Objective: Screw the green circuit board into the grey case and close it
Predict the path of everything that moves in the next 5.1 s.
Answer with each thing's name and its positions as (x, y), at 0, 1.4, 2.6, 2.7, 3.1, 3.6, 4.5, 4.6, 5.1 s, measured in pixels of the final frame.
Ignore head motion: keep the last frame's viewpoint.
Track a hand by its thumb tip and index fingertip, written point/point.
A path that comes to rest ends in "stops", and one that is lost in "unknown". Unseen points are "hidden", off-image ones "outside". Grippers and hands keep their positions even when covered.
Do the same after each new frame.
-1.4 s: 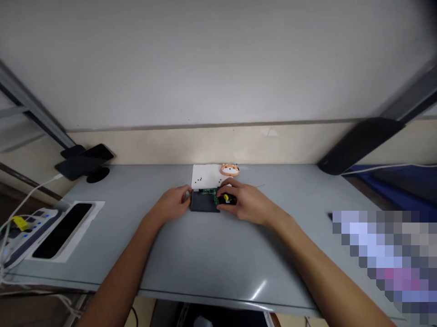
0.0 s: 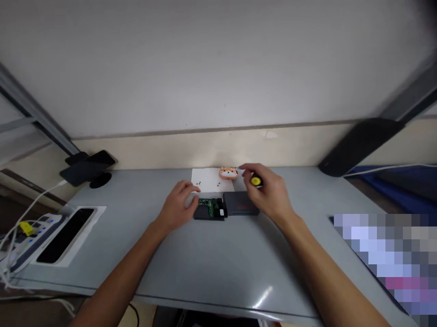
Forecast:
black and yellow screwdriver: (254, 179) (249, 177) (248, 177) (249, 177) (250, 180) (245, 185) (244, 185) (244, 185) (239, 177)
tiny black screw: (218, 185) (218, 185) (218, 182) (217, 181) (213, 191) (211, 198) hidden hidden hidden
left hand: (197, 195)/(201, 192) (216, 220)/(223, 205) (217, 220)/(223, 202) (216, 219)/(222, 201) (210, 204)/(210, 195) (209, 199)/(209, 200) stops
right hand: (246, 174)/(240, 167) (246, 166)/(243, 176) (244, 166)/(242, 175) (246, 165)/(243, 175) (247, 166)/(245, 180) (242, 170)/(241, 184) (241, 170)/(240, 184) (241, 170)/(239, 184) (242, 170)/(243, 160)

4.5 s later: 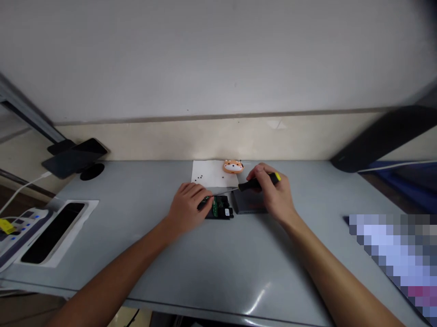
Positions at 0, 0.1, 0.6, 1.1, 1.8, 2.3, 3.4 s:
black and yellow screwdriver: (256, 183) (256, 182) (250, 173) (247, 174) (237, 180) stops
left hand: (210, 196)/(213, 199) (210, 196)/(213, 199) (211, 197)/(213, 200) (217, 203)/(220, 201) (219, 219)/(227, 201) stops
right hand: (254, 165)/(250, 181) (253, 165)/(249, 181) (254, 165)/(254, 154) (248, 171)/(250, 152) (237, 179)/(234, 160) (237, 179)/(234, 161) (234, 182)/(230, 164)

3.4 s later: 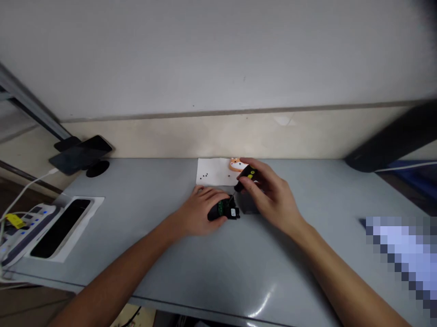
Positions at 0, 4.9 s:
left hand: (226, 218)/(234, 200) (220, 223)/(224, 226)

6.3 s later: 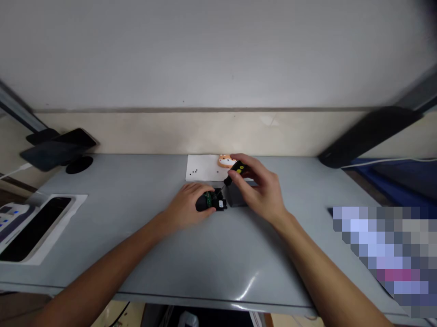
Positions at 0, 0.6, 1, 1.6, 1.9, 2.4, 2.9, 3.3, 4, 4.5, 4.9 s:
black and yellow screwdriver: (232, 174) (233, 174) (234, 174) (240, 170) (236, 172) (233, 173) (233, 174) (233, 174) (233, 174) (231, 174) (228, 176)
left hand: (213, 208)/(216, 193) (209, 200)/(210, 197) (209, 198)/(210, 199) (207, 196)/(212, 193) (213, 206)/(218, 188) stops
right hand: (232, 174)/(229, 159) (232, 173)/(232, 158) (233, 173)/(233, 158) (240, 164)/(242, 151) (234, 170)/(233, 155) (231, 173)/(230, 155) (230, 174)/(229, 156) (231, 173)/(229, 156) (230, 174)/(229, 156) (230, 174)/(228, 157) (226, 180)/(221, 162)

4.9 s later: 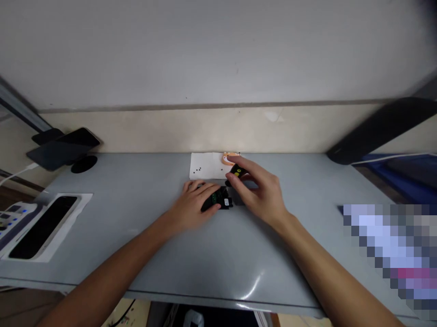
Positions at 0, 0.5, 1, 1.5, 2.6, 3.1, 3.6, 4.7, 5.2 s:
black and yellow screwdriver: (234, 174) (234, 176) (233, 178) (234, 177) (244, 174) (245, 173) (248, 175) (242, 177) (247, 172)
left hand: (219, 205)/(224, 187) (219, 206)/(224, 187) (219, 206)/(224, 186) (219, 207)/(224, 186) (219, 206)/(221, 199) stops
right hand: (231, 178)/(227, 160) (230, 181)/(225, 163) (230, 182)/(224, 165) (230, 182)/(225, 163) (255, 158)/(240, 163) (255, 159)/(237, 166) (251, 160)/(251, 171) (254, 159)/(249, 168) (261, 152)/(242, 156)

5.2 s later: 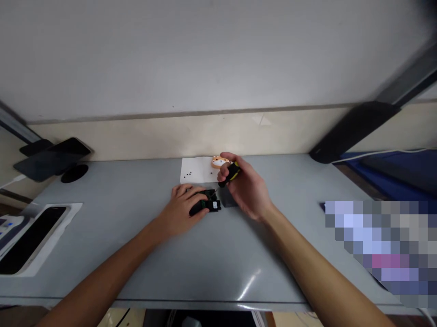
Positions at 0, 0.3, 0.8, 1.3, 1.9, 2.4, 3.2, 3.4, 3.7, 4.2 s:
right hand: (239, 156)/(224, 160) (235, 159)/(235, 173) (231, 164)/(231, 174) (239, 155)/(227, 163) (240, 155)/(229, 163) (235, 159)/(239, 172) (243, 153)/(231, 162) (232, 159)/(229, 170) (242, 153)/(235, 171) (232, 159)/(233, 175)

